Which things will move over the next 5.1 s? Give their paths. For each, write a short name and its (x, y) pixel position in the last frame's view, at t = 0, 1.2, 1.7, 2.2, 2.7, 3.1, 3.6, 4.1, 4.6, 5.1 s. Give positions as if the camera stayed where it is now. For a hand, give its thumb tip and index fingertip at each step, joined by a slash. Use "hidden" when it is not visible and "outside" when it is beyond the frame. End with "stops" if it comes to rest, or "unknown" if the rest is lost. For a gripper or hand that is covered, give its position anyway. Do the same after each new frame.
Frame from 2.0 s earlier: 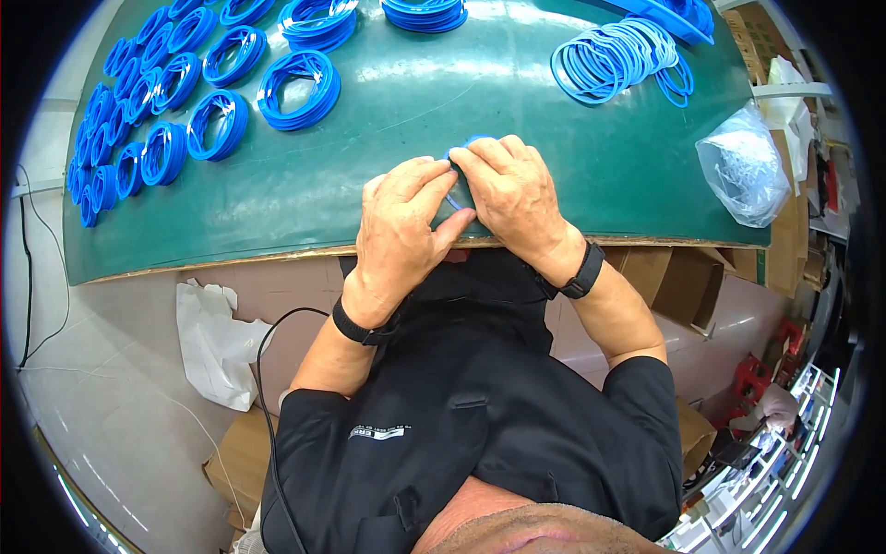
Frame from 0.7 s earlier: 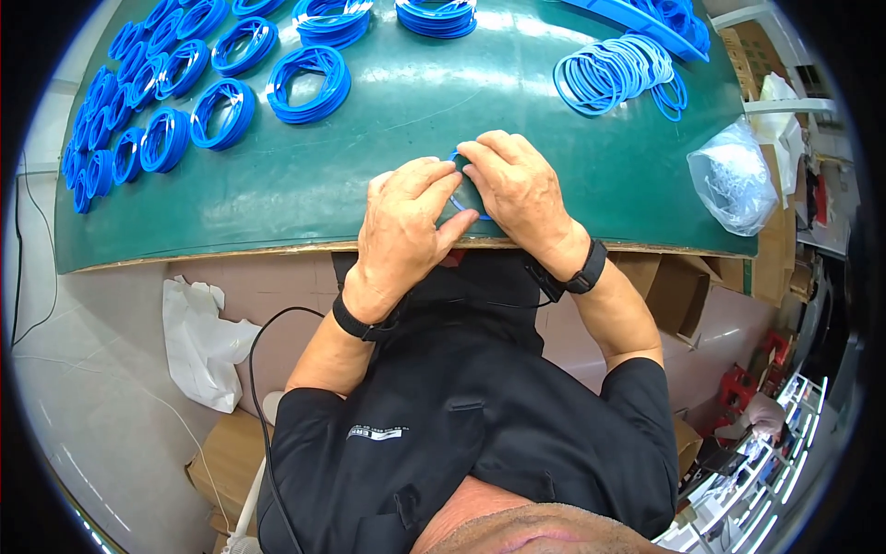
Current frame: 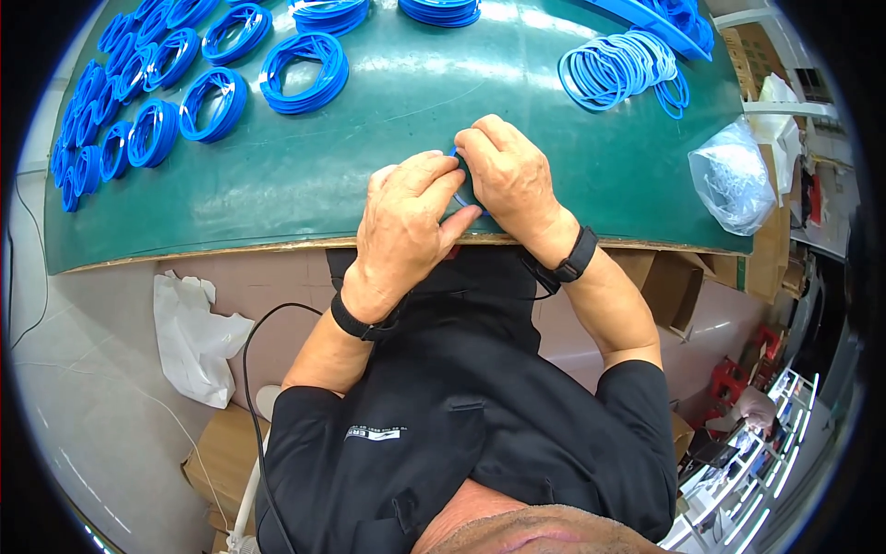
thin translucent backing strip: hidden hidden (472, 179) (507, 203) (535, 234) (552, 236) (706, 190) (714, 189) hidden hidden
left hand: (467, 211)/(459, 176) (463, 210)/(456, 152) stops
right hand: (464, 149)/(461, 146) (483, 165)/(485, 161) (492, 182)/(493, 179) (526, 218)/(530, 218) (567, 261)/(571, 263) (598, 266)/(601, 268) (722, 218)/(717, 222) (722, 201)/(725, 195) (700, 203)/(712, 187) (499, 246)/(504, 223)

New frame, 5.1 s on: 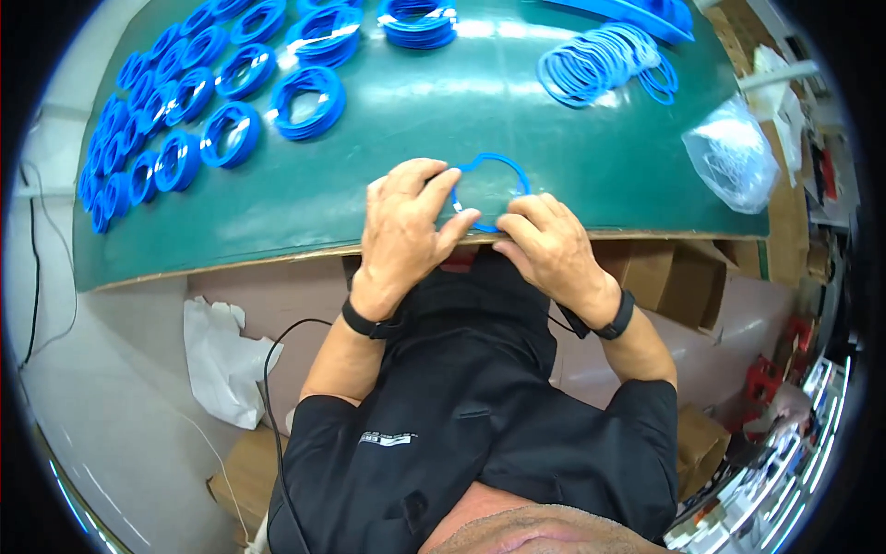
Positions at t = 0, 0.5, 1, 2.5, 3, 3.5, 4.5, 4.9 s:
blue notched gasket ring: (490, 193) (469, 140) (322, 82) hidden hidden hidden hidden hidden
blue notched gasket ring: hidden hidden hidden (563, 102) (490, 147) (463, 175) (474, 186) (473, 186)
left hand: (468, 214)/(454, 175) (452, 198)/(438, 193) (451, 196)/(439, 199) (436, 197)/(425, 203) (442, 199)/(433, 191) (455, 212)/(445, 184) (464, 225)/(452, 183) (462, 224)/(447, 180)
right hand: (500, 248)/(500, 224) (487, 180)/(488, 170) (344, 108)/(343, 98) (527, 137)/(532, 116) (484, 213)/(483, 193) (485, 211)/(485, 196) (467, 185)/(450, 159) unknown

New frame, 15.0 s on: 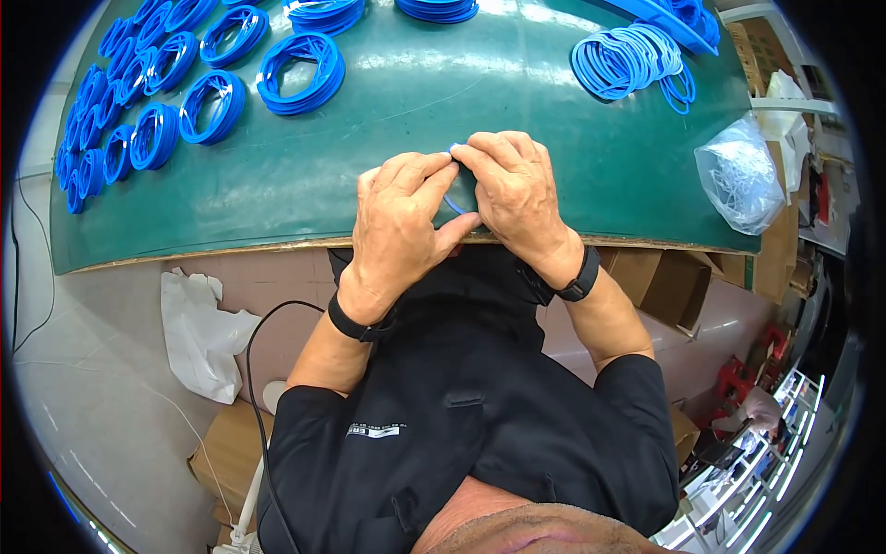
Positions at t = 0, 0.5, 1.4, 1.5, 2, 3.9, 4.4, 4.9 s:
left hand: (464, 218)/(455, 170) (464, 218)/(454, 170) (451, 220)/(446, 154) (450, 220)/(447, 154) (454, 221)/(442, 152) stops

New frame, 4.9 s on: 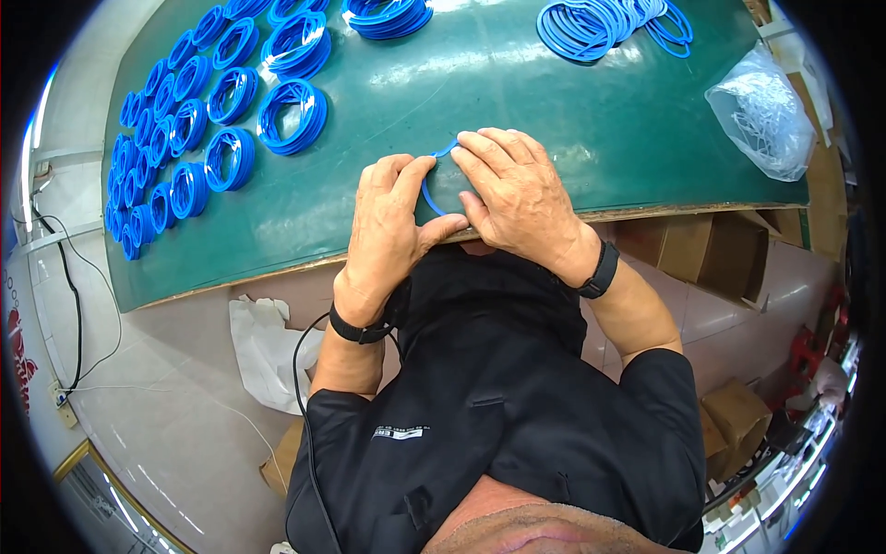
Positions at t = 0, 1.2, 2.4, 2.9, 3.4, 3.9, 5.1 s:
blue notched gasket ring: (462, 179) (473, 181) (475, 186) (476, 182) (477, 182) (479, 178) (480, 174)
thin translucent backing strip: hidden hidden hidden (460, 166) (465, 175) (502, 186) (500, 197)
left hand: (457, 221)/(429, 159) (467, 224)/(446, 194) (470, 224)/(446, 190) (467, 222)/(446, 163) stops
right hand: (469, 198)/(457, 154) (451, 163)/(441, 153) (464, 166)/(456, 160) (479, 164)/(468, 157) (489, 168)/(484, 163) (515, 176)/(516, 173) (518, 200)/(515, 196)

